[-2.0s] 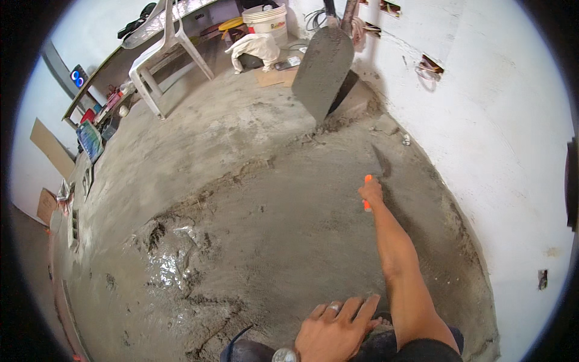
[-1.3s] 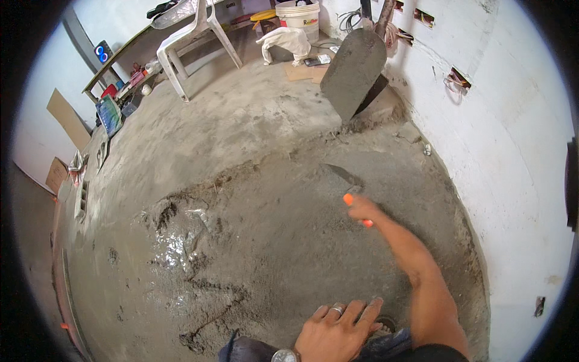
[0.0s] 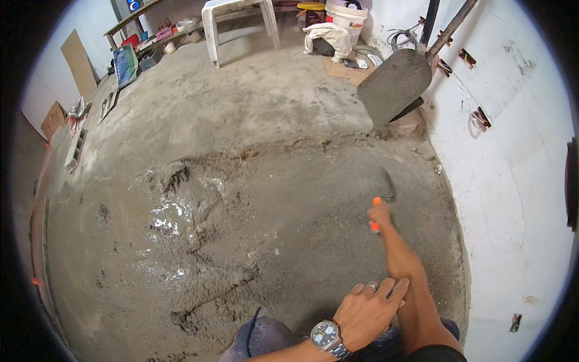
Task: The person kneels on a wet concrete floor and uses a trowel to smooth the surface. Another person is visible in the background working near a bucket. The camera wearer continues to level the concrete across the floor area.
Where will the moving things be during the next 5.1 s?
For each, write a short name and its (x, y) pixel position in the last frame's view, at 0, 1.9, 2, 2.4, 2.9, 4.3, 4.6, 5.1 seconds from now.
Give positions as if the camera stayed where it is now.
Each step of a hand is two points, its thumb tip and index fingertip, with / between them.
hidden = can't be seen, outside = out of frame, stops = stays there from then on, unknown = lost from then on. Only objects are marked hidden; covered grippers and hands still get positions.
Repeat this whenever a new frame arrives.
trowel with orange handle: (377, 196) (331, 273) (317, 281) (341, 242) (330, 260) (272, 272) (244, 283) (170, 302)
left hand: (398, 305)/(402, 284) (424, 302)/(436, 280) (425, 301)/(437, 280) (427, 310)/(432, 294) (426, 308)/(428, 292) (393, 297)/(393, 279) (383, 309)/(380, 285) (358, 351)/(356, 335)
right hand: (363, 213)/(369, 208) (323, 287)/(336, 276) (311, 296)/(323, 284) (321, 265)/(333, 254) (329, 281)/(331, 276) (284, 282)/(293, 287) (245, 286)/(255, 290) (187, 310)/(181, 299)

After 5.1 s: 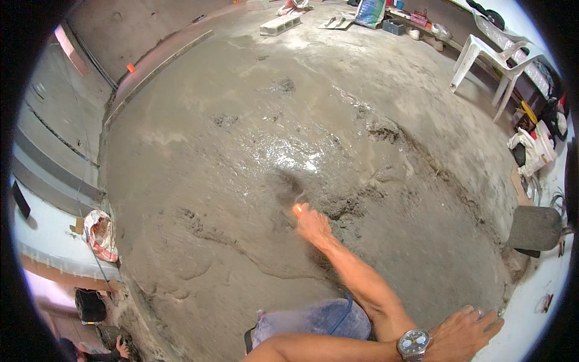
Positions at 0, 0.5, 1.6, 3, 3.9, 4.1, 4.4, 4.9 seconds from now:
trowel with orange handle: (294, 202) (399, 228) (288, 236) (240, 216) (202, 205) (271, 278) (226, 263) (185, 198)
left hand: (483, 339)/(491, 327) (391, 252)/(381, 225) (285, 250)/(271, 245) (240, 237)/(230, 231) (208, 220)/(198, 221) (255, 284)/(250, 271) (218, 272)/(212, 263) (189, 211)/(182, 214)
right hand: (301, 221)/(308, 210) (376, 238)/(375, 234) (428, 330)/(433, 318) (433, 320)/(438, 310) (438, 321)/(442, 312) stops

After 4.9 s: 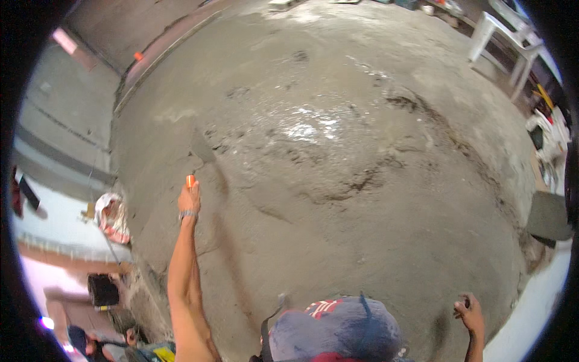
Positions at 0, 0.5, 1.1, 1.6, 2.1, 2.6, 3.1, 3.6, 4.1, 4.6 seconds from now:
trowel with orange handle: (194, 170) (396, 216) (233, 144) (268, 119) (455, 141) (475, 189) (472, 220) (456, 219) (469, 231) (482, 249)
left hand: (199, 184)/(192, 187) (385, 220)/(375, 211) (234, 154)/(225, 160) (272, 132)/(269, 141) (463, 175)/(439, 151) (398, 228)/(391, 208) (369, 212)/(363, 197) (327, 204)/(313, 196) (295, 209)/(279, 205) (287, 200)/(273, 195)
right hand: (456, 305)/(461, 297) (459, 311)/(463, 303) (460, 304)/(463, 298) (468, 269)/(470, 261) (450, 139)/(446, 151) (464, 192)/(471, 190) (456, 216)/(461, 219) (446, 224)/(449, 225) (460, 235)/(467, 238) (470, 247)/(477, 251)

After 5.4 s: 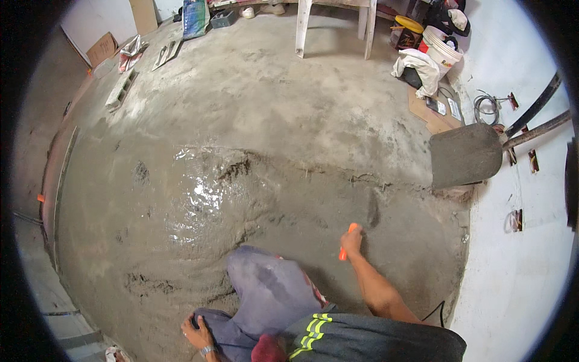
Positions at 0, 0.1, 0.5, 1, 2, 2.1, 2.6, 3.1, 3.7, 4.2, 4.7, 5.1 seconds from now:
trowel with orange handle: (356, 223) (352, 215) (326, 227) (310, 230) (315, 220) (325, 213) (308, 213) (323, 216) (312, 221) (292, 208) (294, 209) (277, 213)
left hand: (199, 317)/(191, 317) (199, 316)/(191, 317) (200, 316)/(192, 317) (198, 325)/(191, 325) (198, 326)/(191, 326) (198, 326)/(191, 326) (200, 319)/(193, 318) (200, 322)/(192, 321) (200, 323)/(193, 322) (201, 331)/(193, 331) (201, 324)/(194, 324) (203, 325)/(195, 324)
right hand: (339, 232)/(350, 227) (339, 231)/(350, 225) (323, 243)/(331, 235) (312, 244)/(317, 234) (304, 228)/(316, 220) (305, 224)/(317, 219) (303, 231)/(312, 221) (306, 227)/(319, 220) (303, 236)/(313, 226) (281, 224)/(292, 216) (290, 225)/(300, 215) (276, 228)/(283, 218)

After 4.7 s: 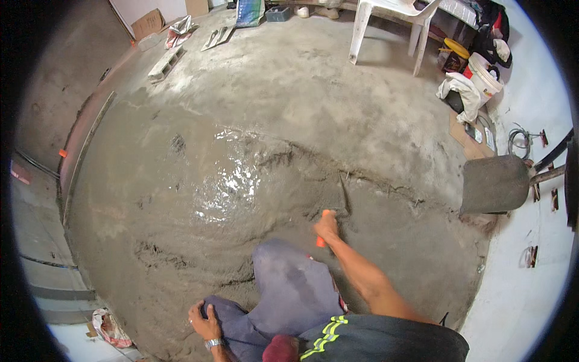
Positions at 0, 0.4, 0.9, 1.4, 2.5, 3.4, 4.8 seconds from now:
trowel with orange handle: (328, 208) (311, 209) (315, 193) (311, 197) (286, 180) (335, 207) (348, 234)
left hand: (210, 306)/(202, 304) (211, 307)/(203, 305) (210, 316)/(202, 313) (212, 331)/(203, 329) (173, 330)/(160, 321) (195, 310)/(183, 301) (190, 307)/(177, 297)
right hand: (321, 223)/(333, 216) (307, 224)/(316, 215) (312, 211)/(321, 197) (315, 209)/(317, 198) (295, 195)/(296, 182) (331, 221)/(333, 213) (347, 251)/(350, 246)

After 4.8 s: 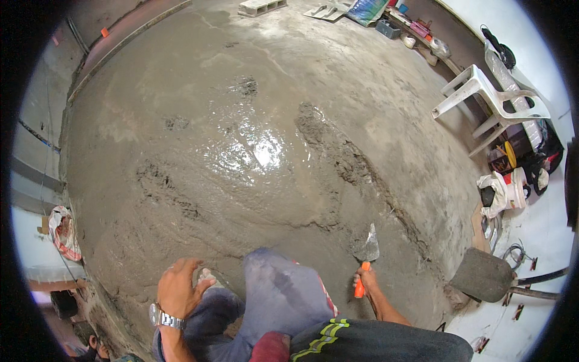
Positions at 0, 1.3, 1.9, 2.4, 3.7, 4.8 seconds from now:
trowel with orange handle: (366, 259) (323, 206) (333, 244) (210, 196) (287, 193) (340, 221)
left hand: (213, 282)/(197, 263) (210, 275)/(195, 257) (219, 282)/(203, 262) (218, 282)/(203, 264) (224, 291)/(207, 271) (236, 285)/(220, 267)
right hand: (358, 273)/(363, 269) (323, 224)/(326, 220) (335, 257)/(338, 256) (214, 213)/(215, 209) (283, 209)/(285, 207) (334, 230)/(335, 231)

